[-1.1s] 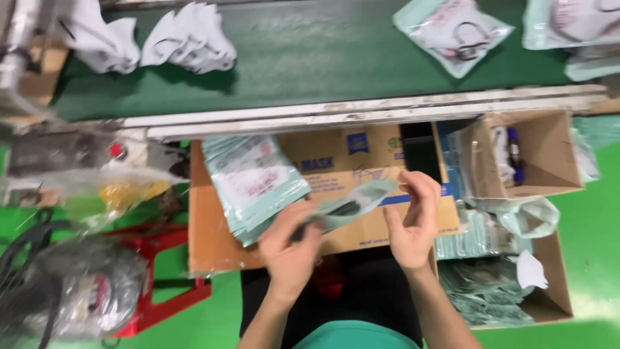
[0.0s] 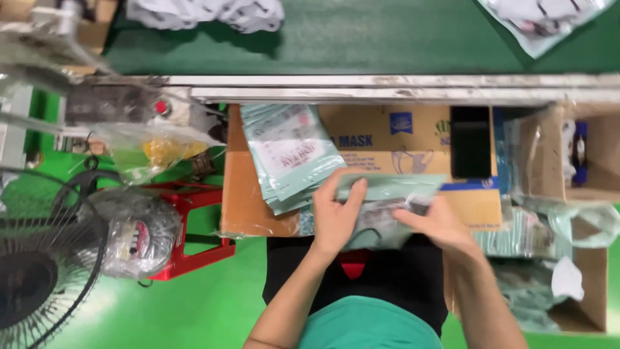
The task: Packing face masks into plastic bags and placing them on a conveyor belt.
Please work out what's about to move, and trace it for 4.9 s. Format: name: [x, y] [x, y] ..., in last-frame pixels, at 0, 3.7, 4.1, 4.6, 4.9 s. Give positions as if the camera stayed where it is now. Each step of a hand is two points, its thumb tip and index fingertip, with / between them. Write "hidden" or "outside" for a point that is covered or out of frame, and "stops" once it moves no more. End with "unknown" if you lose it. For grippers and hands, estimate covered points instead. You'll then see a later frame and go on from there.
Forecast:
stack of empty mint-green bags: [291, 158] [291, 158] [273, 152] [260, 158] [250, 162]
bunch of grey face masks: hidden hidden [239, 8] [239, 8] outside
mint-green plastic mask bag: [294, 153] [294, 153] [276, 144] [277, 150] [271, 152]
right hand: [419, 206]/[416, 189] [416, 305]/[412, 274] [317, 163]/[325, 137] [274, 94]/[244, 60] [231, 17]/outside

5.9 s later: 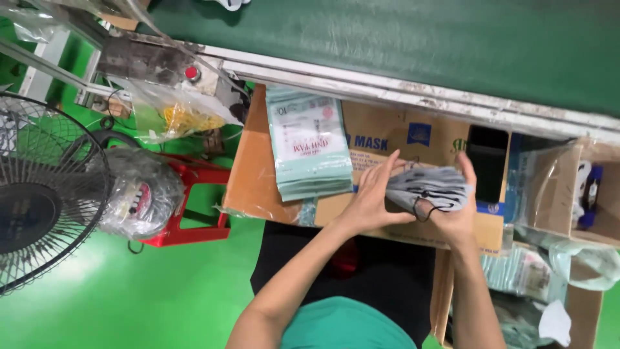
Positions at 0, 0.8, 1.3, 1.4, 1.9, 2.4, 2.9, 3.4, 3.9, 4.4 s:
bunch of grey face masks: [428, 188] [426, 174] [350, 170] [356, 177] [358, 170] [364, 138] [373, 173] [383, 215] [382, 206] hidden
mint-green plastic mask bag: [309, 138] [310, 136] [312, 139] [321, 134] [345, 143] [362, 132] [378, 196] [388, 206] [385, 199] hidden
left hand: [412, 221]/[397, 152] [327, 177]/[328, 168] [317, 164]/[321, 157] [320, 162]/[322, 156] [328, 175]/[323, 159] [381, 222]/[382, 209] [359, 189]/[362, 179] [347, 187]/[342, 190] [371, 193]/[370, 189] [337, 171]/[335, 154]
right hand: [414, 204]/[456, 155] [433, 178]/[438, 163] [357, 161]/[361, 149] [361, 168]/[362, 159] [378, 167]/[384, 159] [387, 173]/[382, 161] [390, 193]/[391, 184] [433, 180]/[433, 184] [400, 193]/[401, 187] unknown

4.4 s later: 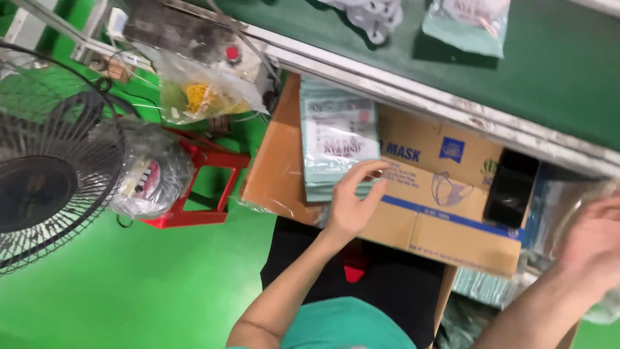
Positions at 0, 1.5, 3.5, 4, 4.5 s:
left hand: [383, 182]/[382, 163] [424, 247]/[425, 216] unknown

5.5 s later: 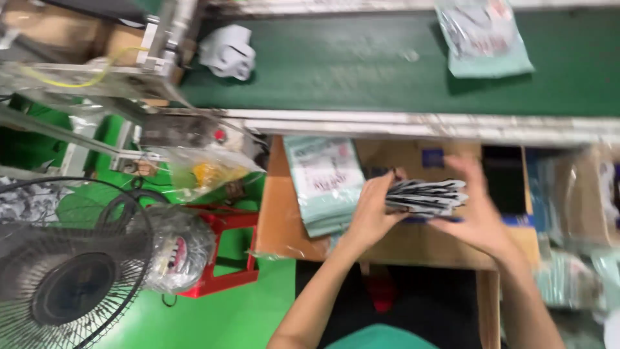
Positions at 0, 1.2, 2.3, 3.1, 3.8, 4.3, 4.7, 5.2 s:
bunch of grey face masks: [424, 196] [434, 201] [397, 196] [355, 200] [398, 239] [400, 227] hidden hidden
mint-green plastic mask bag: [325, 176] [325, 176] [371, 167] [370, 201] [403, 226] [405, 218] [546, 159] hidden
bunch of grey face masks: [228, 51] [228, 51] [228, 51] [228, 51] [228, 51] [228, 51] [228, 51] [270, 36]
left hand: [404, 209]/[395, 173] [372, 214]/[376, 198] [351, 205]/[330, 188] [392, 235]/[393, 215] [363, 207]/[363, 208] [387, 218]/[386, 215] [329, 188]/[296, 169] [311, 181]/[285, 157]
right hand: [432, 216]/[461, 155] [448, 208]/[448, 192] [403, 191]/[402, 182] [411, 211]/[416, 197] [436, 196]/[437, 195] [420, 214]/[419, 207] [541, 184]/[540, 159] [295, 61]/[269, 45]

